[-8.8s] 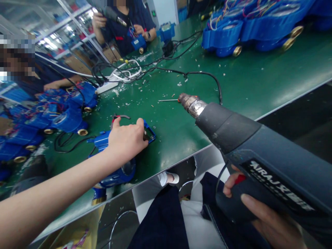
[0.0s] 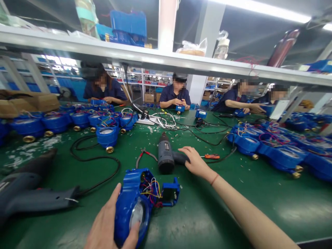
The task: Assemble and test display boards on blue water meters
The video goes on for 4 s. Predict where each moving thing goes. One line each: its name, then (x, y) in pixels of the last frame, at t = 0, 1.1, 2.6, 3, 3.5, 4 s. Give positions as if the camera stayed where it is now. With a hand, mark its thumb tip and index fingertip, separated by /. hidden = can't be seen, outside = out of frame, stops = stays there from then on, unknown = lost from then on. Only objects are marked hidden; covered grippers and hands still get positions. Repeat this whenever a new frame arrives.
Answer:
LCD display board in blue frame: (171, 193) (178, 231) (174, 242) (175, 241) (174, 240) (170, 243)
left hand: (129, 212)/(117, 184) outside/(137, 225) outside outside/(155, 242) outside/(154, 242) outside/(147, 238)
right hand: (185, 160)/(178, 151) (188, 229)/(184, 233) (185, 247)/(178, 247) (186, 245)/(179, 247) (184, 245)/(179, 247) outside

